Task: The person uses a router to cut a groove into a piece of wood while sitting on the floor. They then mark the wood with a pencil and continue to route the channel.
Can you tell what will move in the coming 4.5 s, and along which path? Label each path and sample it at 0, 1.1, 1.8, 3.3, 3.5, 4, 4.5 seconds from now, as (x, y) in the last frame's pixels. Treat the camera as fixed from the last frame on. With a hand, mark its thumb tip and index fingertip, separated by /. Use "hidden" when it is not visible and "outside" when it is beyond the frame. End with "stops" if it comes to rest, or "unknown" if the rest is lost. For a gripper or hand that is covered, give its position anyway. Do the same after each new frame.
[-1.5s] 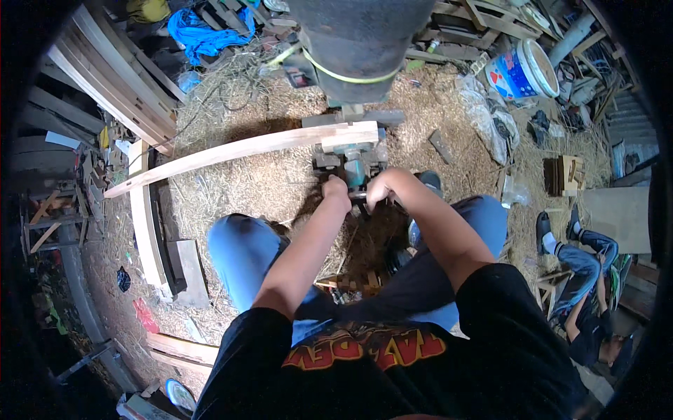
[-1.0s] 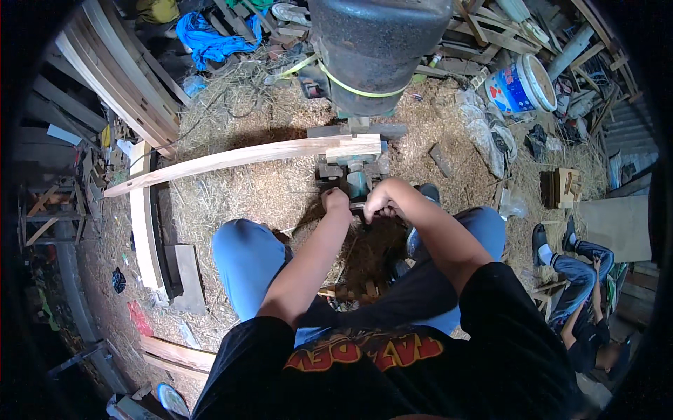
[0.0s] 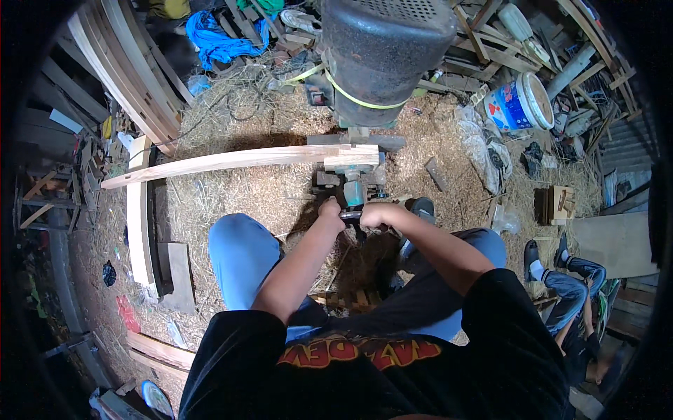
black handwheel with knob: (351, 215) (365, 212) (364, 212) (360, 216) (361, 216) (361, 215) (371, 215)
left hand: (331, 194)/(342, 196) (344, 189)/(343, 190) (346, 190)/(343, 192) (336, 190)/(341, 195) (334, 184)/(338, 194) (332, 188)/(337, 195) (345, 191)/(342, 185)
right hand: (367, 224)/(370, 227) (372, 220)/(372, 215) (371, 217)/(367, 216) (367, 225)/(360, 216) (379, 226)/(366, 219) (377, 189)/(363, 198) (374, 201)/(368, 206)

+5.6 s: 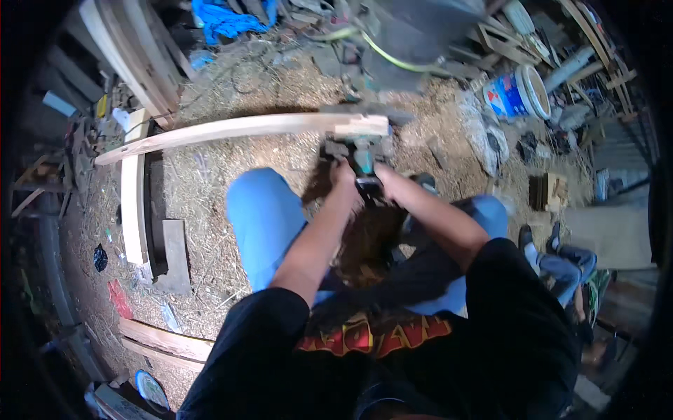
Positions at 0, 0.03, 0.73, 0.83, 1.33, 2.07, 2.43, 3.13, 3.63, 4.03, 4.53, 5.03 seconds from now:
black pen: hidden hidden hidden hidden hidden (406, 144) (390, 140) (395, 138) (389, 128) stops
left hand: (342, 154)/(342, 157) (341, 155)/(342, 158) (351, 186)/(341, 173) (347, 187)/(339, 172) (354, 190)/(344, 171) (338, 208)/(336, 189) (330, 195)/(335, 181) (325, 120)/(303, 109) (329, 122)/(308, 110) unknown
right hand: (369, 163)/(361, 169) (368, 163)/(361, 170) (387, 209)/(387, 204) (386, 210)/(386, 204) (381, 209)/(382, 203) (403, 139)/(400, 145) (385, 137)/(386, 135) (387, 132)/(389, 132) (382, 124)/(385, 127) (378, 123)/(383, 125) stops

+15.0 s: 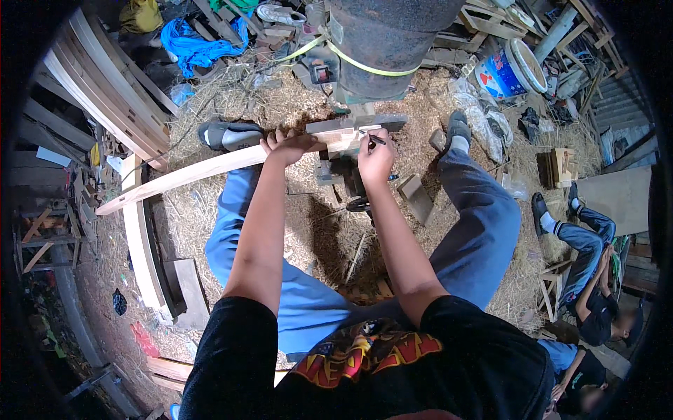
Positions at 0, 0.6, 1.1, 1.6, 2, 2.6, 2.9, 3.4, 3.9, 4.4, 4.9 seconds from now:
black pen: (374, 138) (363, 140) (367, 139) (363, 140) (359, 140) (364, 139) (367, 139) (373, 138) (362, 139) (361, 140) (374, 139)
right hand: (366, 136)/(371, 135) (356, 139)/(361, 136) (357, 138)/(361, 136) (353, 139)/(357, 136) (352, 139)/(357, 136) (355, 138)/(359, 136) (358, 138)/(362, 137) (362, 137)/(366, 135) (354, 139)/(359, 137) (352, 140)/(356, 137) (363, 137)/(369, 138)

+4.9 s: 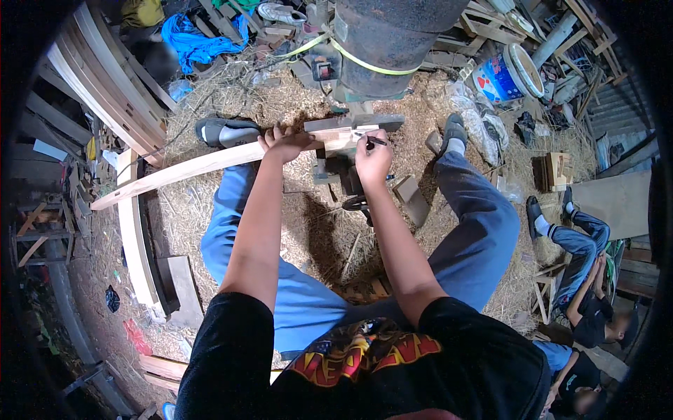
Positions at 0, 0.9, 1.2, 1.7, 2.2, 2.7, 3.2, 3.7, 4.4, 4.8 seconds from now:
black pen: (373, 139) (365, 140) (361, 139) (373, 139) (373, 138) (380, 139) (357, 191) (369, 180) (370, 177) (378, 176)
left hand: (314, 139)/(303, 132) (317, 142)/(304, 132) (312, 140)/(300, 133) (315, 140)/(300, 130) (310, 140)/(298, 132) (313, 141)/(299, 130) (308, 146)/(287, 130) (348, 196)/(346, 180) (343, 210)/(341, 192) (339, 185)/(341, 180)
right hand: (362, 137)/(368, 138) (356, 139)/(361, 139) (355, 139)/(361, 138) (363, 137)/(368, 138) (364, 137)/(370, 137) (372, 136)/(376, 137) (368, 191)/(368, 186) (374, 177)/(376, 170) (380, 168)/(383, 167) (376, 177)/(375, 179)

